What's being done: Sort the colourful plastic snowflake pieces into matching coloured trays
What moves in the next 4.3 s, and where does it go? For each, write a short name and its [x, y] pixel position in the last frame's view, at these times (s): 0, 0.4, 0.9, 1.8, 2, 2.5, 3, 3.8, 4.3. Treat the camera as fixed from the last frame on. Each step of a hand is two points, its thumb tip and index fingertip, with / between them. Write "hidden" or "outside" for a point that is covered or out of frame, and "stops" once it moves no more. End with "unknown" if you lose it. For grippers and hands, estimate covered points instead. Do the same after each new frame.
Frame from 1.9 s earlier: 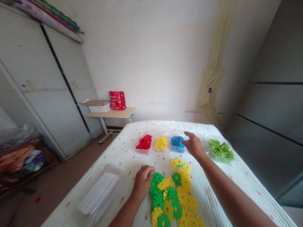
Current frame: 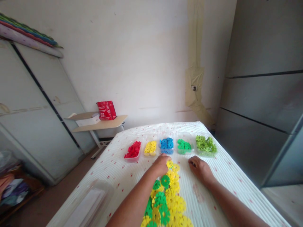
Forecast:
small bunch of yellow snowflake pieces: [169, 164] [169, 165] [169, 164] [176, 167] [177, 167] [177, 169] [154, 149] [152, 148] hidden
left hand: [164, 168]/[172, 161] [163, 168]/[173, 158] [163, 167]/[173, 160] [173, 168]/[179, 164] [174, 168]/[177, 164] [172, 168]/[177, 167] [151, 152]/[154, 147] [146, 150]/[151, 149] [146, 186]/[152, 185]
right hand: [192, 163]/[189, 166] [192, 163]/[189, 166] [192, 163]/[189, 166] [192, 164]/[189, 166] [192, 164]/[189, 166] [192, 164]/[189, 166] [192, 164]/[189, 166] [191, 164]/[189, 166] [178, 169]/[176, 171]

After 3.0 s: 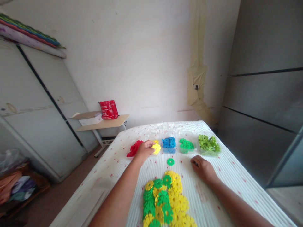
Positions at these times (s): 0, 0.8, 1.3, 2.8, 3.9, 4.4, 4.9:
yellow snowflake piece: hidden hidden hidden [185, 180] [185, 187] [168, 155] hidden
left hand: [154, 151]/[157, 147] [149, 149]/[153, 148] [148, 185]/[155, 184] [144, 184]/[150, 184] stops
right hand: [195, 163]/[191, 166] [194, 163]/[192, 165] [180, 169]/[179, 171] [185, 181]/[184, 179] [191, 188]/[188, 181] [168, 155]/[167, 154] unknown

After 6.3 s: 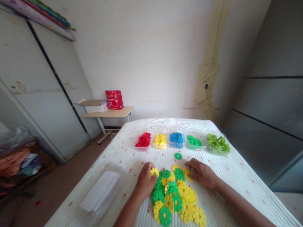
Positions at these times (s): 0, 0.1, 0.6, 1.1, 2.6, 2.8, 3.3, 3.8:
green snowflake piece: [178, 156] [178, 156] [178, 156] [178, 156] [178, 156] [178, 156] [183, 171] [182, 176]
yellow snowflake piece: [154, 172] [153, 171] [156, 170] [164, 174] hidden hidden hidden hidden
yellow snowflake piece: [187, 173] [188, 173] [190, 168] [168, 172] hidden hidden hidden hidden
left hand: [153, 175]/[155, 172] [153, 174]/[153, 171] [156, 170]/[156, 167] [162, 175]/[164, 171] [150, 168]/[155, 165] stops
right hand: [190, 173]/[185, 166] [190, 175]/[184, 168] [189, 168]/[194, 169] [170, 174]/[171, 174] [187, 156]/[184, 156] [179, 156]/[179, 155] [186, 173]/[179, 166] [189, 181]/[182, 174]

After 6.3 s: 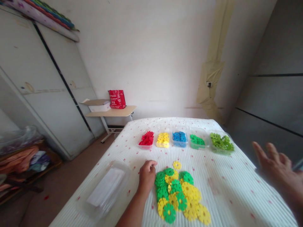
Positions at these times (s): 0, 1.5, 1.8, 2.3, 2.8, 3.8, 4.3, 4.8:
yellow snowflake piece: [177, 165] [177, 165] [177, 165] [177, 165] [177, 166] [173, 170] [174, 176] [174, 175]
left hand: [153, 166]/[157, 165] [154, 166]/[157, 165] [154, 166]/[157, 165] [154, 167]/[158, 165] [176, 165]/[175, 160] [171, 169]/[175, 165] [171, 175]/[176, 171] [171, 179]/[174, 172]

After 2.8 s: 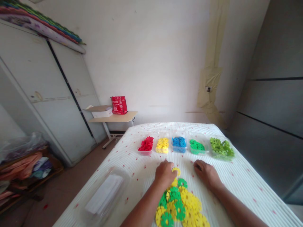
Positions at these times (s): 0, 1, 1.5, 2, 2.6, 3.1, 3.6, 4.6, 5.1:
yellow snowflake piece: [176, 172] [173, 176] [173, 183] [173, 182] [161, 146] hidden hidden hidden hidden
green snowflake piece: [182, 183] [182, 183] [182, 183] [182, 183] [182, 183] [182, 183] [182, 183] [188, 179] [179, 205]
left hand: [175, 171]/[174, 167] [170, 176]/[174, 172] [170, 182]/[175, 178] [170, 186]/[173, 179] [161, 146]/[159, 145] [155, 162]/[157, 161] [151, 171]/[154, 169] stops
right hand: [197, 167]/[195, 170] [198, 168]/[196, 170] [198, 168]/[196, 170] [198, 168]/[196, 170] [198, 168]/[196, 169] [198, 168]/[196, 170] [186, 178]/[178, 174] [190, 181]/[193, 179] [189, 216]/[181, 212]

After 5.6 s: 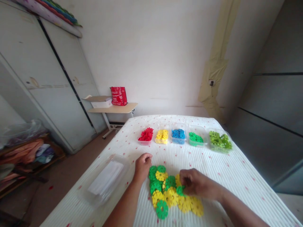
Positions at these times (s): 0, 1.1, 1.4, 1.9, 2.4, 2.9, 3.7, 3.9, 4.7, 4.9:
yellow snowflake piece: hidden [180, 180] [182, 182] [178, 171] [160, 135] [157, 131] stops
green snowflake piece: [161, 169] [161, 169] [161, 169] [161, 169] [161, 169] [161, 169] [162, 168] [167, 166] [173, 174] [176, 167]
green snowflake piece: [170, 182] [170, 182] [170, 182] [170, 182] [170, 182] [170, 182] [170, 182] [170, 182] [172, 179] [178, 170]
left hand: [150, 159]/[152, 157] [183, 185]/[180, 176] [185, 191]/[182, 182] [175, 172]/[177, 173] [157, 139]/[159, 132] [148, 163]/[153, 162] [145, 158]/[148, 156] stops
right hand: [189, 192]/[187, 188] [200, 159]/[198, 161] [201, 159]/[198, 162] [200, 159]/[198, 162] [201, 159]/[198, 161] [200, 159]/[198, 162] [170, 170]/[157, 169] [171, 168]/[165, 166] [179, 178]/[177, 176] [181, 170]/[180, 167]

